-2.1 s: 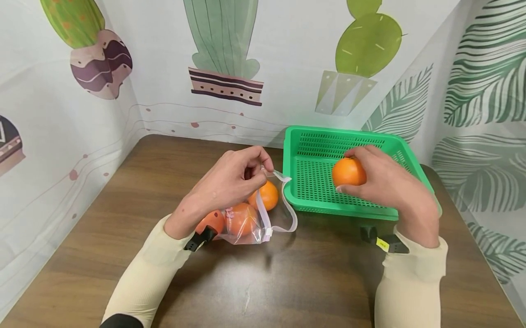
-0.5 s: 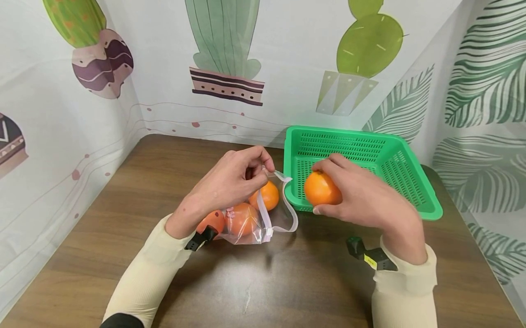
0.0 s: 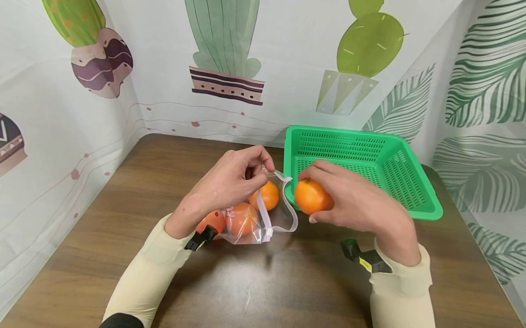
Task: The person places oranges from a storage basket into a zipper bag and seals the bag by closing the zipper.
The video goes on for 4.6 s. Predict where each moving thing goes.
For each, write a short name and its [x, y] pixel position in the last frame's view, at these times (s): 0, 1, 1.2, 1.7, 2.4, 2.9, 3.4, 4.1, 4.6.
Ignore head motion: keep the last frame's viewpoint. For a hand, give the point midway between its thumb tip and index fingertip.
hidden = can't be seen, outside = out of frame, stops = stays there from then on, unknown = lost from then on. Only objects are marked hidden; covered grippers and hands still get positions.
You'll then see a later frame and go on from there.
orange: [312, 196] [293, 206] [290, 208] [279, 212] [270, 220] [265, 224] [260, 227] [259, 227] [264, 225]
right hand: [307, 203] [290, 214] [286, 216] [276, 220] [273, 232] [269, 234] [268, 239] [260, 235] [264, 232]

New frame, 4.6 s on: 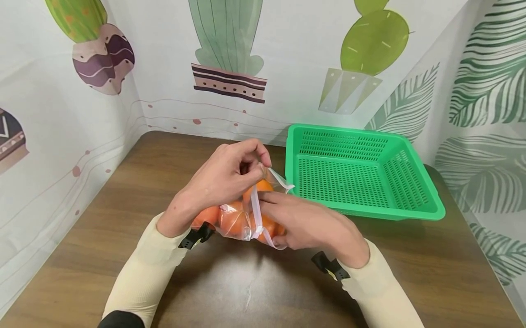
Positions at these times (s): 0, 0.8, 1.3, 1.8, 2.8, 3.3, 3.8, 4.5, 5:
orange: [265, 224] [269, 219] [268, 214] [268, 214] [253, 219] [251, 223] [258, 232] [283, 235] [293, 234]
clear zipper bag with pink print: [242, 210] [242, 207] [242, 205] [241, 204] [244, 215] [248, 224] [260, 230] [284, 233] [295, 230]
left hand: [265, 169] [258, 163] [258, 159] [255, 156] [242, 156] [248, 162] [246, 141] [253, 158] [250, 166]
right hand: [266, 231] [272, 216] [273, 214] [267, 223] [288, 214] [300, 217] [314, 219] [343, 200] [355, 186]

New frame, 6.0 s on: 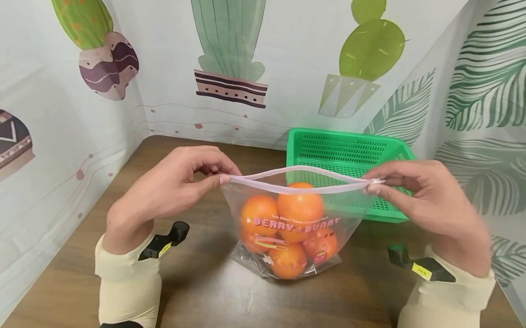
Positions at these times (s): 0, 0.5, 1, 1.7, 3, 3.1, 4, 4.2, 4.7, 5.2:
clear zipper bag with pink print: [293, 225] [286, 224] [293, 229] [299, 232] [301, 238] stops
left hand: [234, 179] [222, 182] [222, 188] [264, 194] [352, 194] [351, 194] [338, 192] [331, 193] [308, 193] [291, 197]
right hand: [372, 189] [367, 185] [368, 186] [368, 187] [359, 198] [358, 199] [369, 203] [371, 201] [371, 198] [374, 195]

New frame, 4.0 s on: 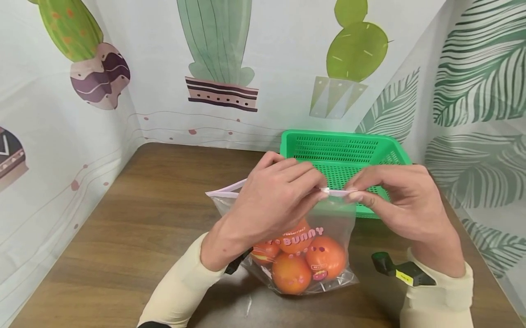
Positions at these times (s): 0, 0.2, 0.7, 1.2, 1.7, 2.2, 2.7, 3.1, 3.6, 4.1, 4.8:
clear zipper bag with pink print: [293, 239] [294, 238] [293, 237] [293, 237] [294, 235] [293, 232] [294, 228] [292, 222] [281, 209] [258, 207] [228, 199]
left hand: [327, 191] [320, 192] [298, 193] [281, 198] [268, 202] [255, 199] [229, 191] [220, 182] [212, 157] [189, 150] [172, 142]
right hand: [356, 200] [357, 198] [358, 196] [361, 192] [364, 192] [369, 189] [381, 181] [384, 178] [376, 171] [343, 167] [291, 155]

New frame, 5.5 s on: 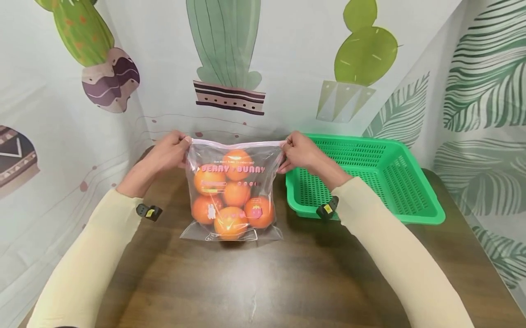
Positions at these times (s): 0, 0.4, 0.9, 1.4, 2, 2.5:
left hand: [193, 141] [202, 142] [203, 146] [207, 152] [210, 159] [203, 152]

